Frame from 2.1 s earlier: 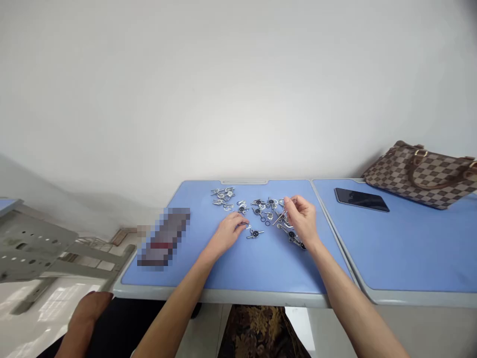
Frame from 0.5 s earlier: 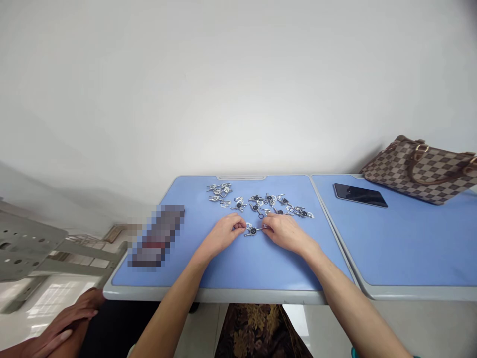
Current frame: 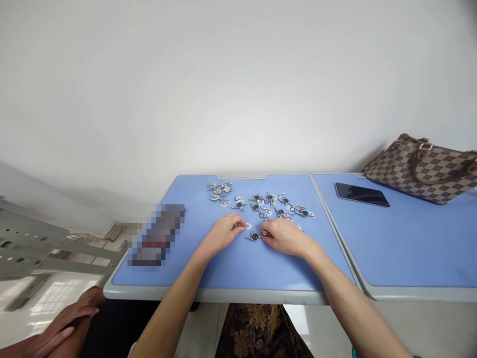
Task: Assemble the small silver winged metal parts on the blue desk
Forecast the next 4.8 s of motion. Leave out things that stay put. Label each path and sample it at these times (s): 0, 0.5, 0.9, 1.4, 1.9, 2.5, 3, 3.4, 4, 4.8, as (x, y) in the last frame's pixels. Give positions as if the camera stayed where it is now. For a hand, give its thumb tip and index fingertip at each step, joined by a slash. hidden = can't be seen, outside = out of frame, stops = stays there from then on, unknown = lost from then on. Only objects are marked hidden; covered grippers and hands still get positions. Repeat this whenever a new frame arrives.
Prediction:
small silver disc insert: hidden hidden hidden hidden (267, 212) (257, 234) stops
left hand: (242, 226)/(245, 230) (242, 224)/(243, 229) (242, 223)/(242, 227) (242, 224)/(243, 225) (242, 221)/(245, 224) (244, 220)/(249, 221) (255, 243)/(253, 241) (255, 243)/(254, 242) (243, 219)/(246, 222) (242, 218)/(247, 220)
right hand: (266, 236)/(266, 238) (278, 212)/(275, 215) (279, 208)/(275, 209) (274, 207)/(269, 207) (268, 207)/(269, 208) (265, 233)/(259, 237) (265, 236)/(262, 241) (261, 238)/(259, 237) (276, 213)/(272, 215) (274, 216)/(269, 217)

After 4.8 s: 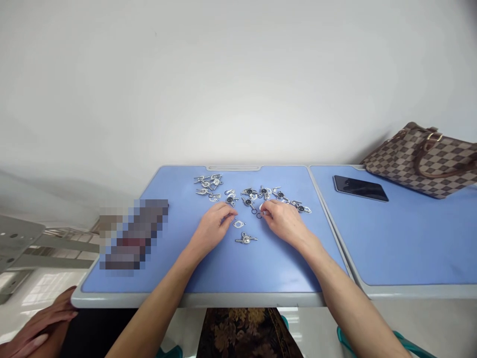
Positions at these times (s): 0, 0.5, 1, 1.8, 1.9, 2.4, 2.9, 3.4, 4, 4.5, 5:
black rubber O-ring: (259, 215) (259, 215) (258, 217) (258, 219) (258, 220) (252, 226) (246, 219) (256, 226) (257, 238) hidden hidden
left hand: (232, 215)/(238, 218) (226, 212)/(232, 212) (227, 213)/(234, 213) (236, 215)/(242, 216) (241, 218)/(247, 218) (249, 227)/(248, 232) (244, 219)/(244, 226) (248, 232)/(247, 228) (246, 242)/(248, 240) (249, 242)/(245, 241) (248, 244)/(250, 239)
right hand: (268, 212)/(262, 214) (272, 205)/(267, 208) (266, 212)/(262, 215) (268, 215)/(267, 216) (265, 217)/(263, 220) (257, 226)/(253, 227) (250, 223)/(249, 219) (261, 228)/(257, 226) (262, 239)/(259, 238) (257, 240)/(251, 240) (268, 227)/(262, 229)

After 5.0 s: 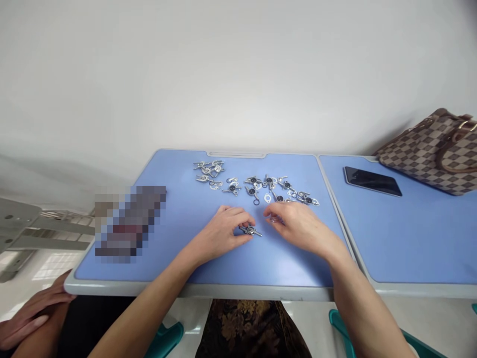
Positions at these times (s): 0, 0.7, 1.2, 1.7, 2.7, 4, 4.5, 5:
flat silver ring plate: hidden hidden (243, 214) (241, 210) (264, 234) (253, 230) stops
left hand: (251, 235)/(253, 231) (247, 224)/(249, 221) (240, 214)/(241, 212) (240, 210)/(237, 212) (248, 232)/(253, 219) (254, 239)/(253, 229) (253, 235)/(253, 233) (251, 234)/(249, 235)
right hand: (273, 219)/(266, 220) (270, 226)/(272, 232) (278, 208)/(271, 211) (273, 209)/(266, 211) (272, 227)/(268, 235) (266, 224)/(262, 226) (266, 231)/(269, 236) (266, 231)/(268, 235)

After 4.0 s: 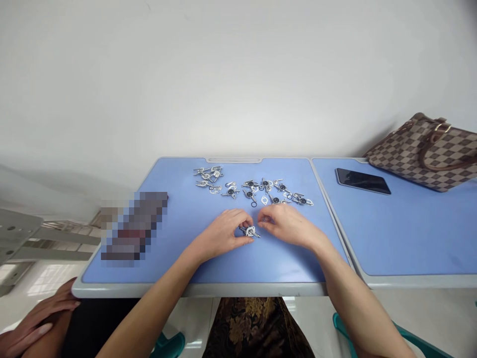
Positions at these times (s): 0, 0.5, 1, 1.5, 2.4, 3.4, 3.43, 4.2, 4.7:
left hand: (252, 239)/(251, 230) (251, 235)/(252, 233) (249, 234)/(248, 236) stops
right hand: (263, 224)/(260, 227) (263, 232)/(266, 236) (264, 231)/(265, 235) (253, 214)/(247, 215) (261, 230)/(265, 237) (254, 230)/(256, 235) (255, 230)/(257, 234) (257, 228)/(253, 237) (256, 227)/(253, 231)

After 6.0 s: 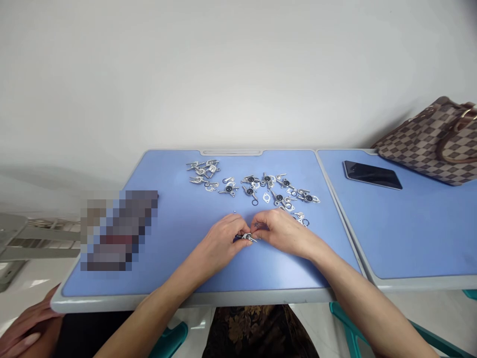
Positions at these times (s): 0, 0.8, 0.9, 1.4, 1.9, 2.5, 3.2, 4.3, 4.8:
right hand: (257, 233)/(254, 236) (261, 211)/(261, 221) (261, 212)/(259, 220) (259, 217)/(258, 225) (253, 222)/(254, 230) (256, 221)/(257, 228) (252, 227)/(245, 222) (267, 271)/(266, 277) (259, 231)/(260, 236)

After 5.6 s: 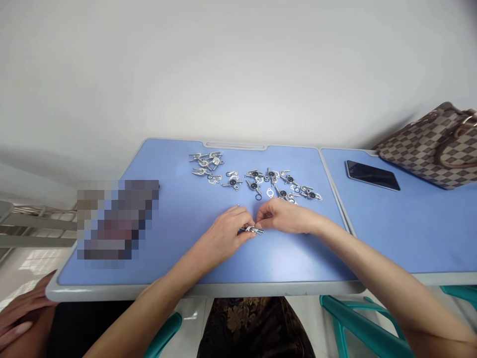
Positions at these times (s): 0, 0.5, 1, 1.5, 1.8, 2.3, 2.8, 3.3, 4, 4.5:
small slim screwdriver: hidden hidden hidden hidden (283, 237) (273, 207) (264, 215) (261, 216) hidden hidden
right hand: (259, 227)/(260, 230) (259, 227)/(261, 228) (257, 225)/(260, 231) (256, 224)/(261, 228) (269, 212)/(261, 210) (275, 200)/(268, 201) (265, 208)/(260, 214) (263, 216)/(255, 215) (261, 219)/(249, 207) (261, 216)/(254, 206)

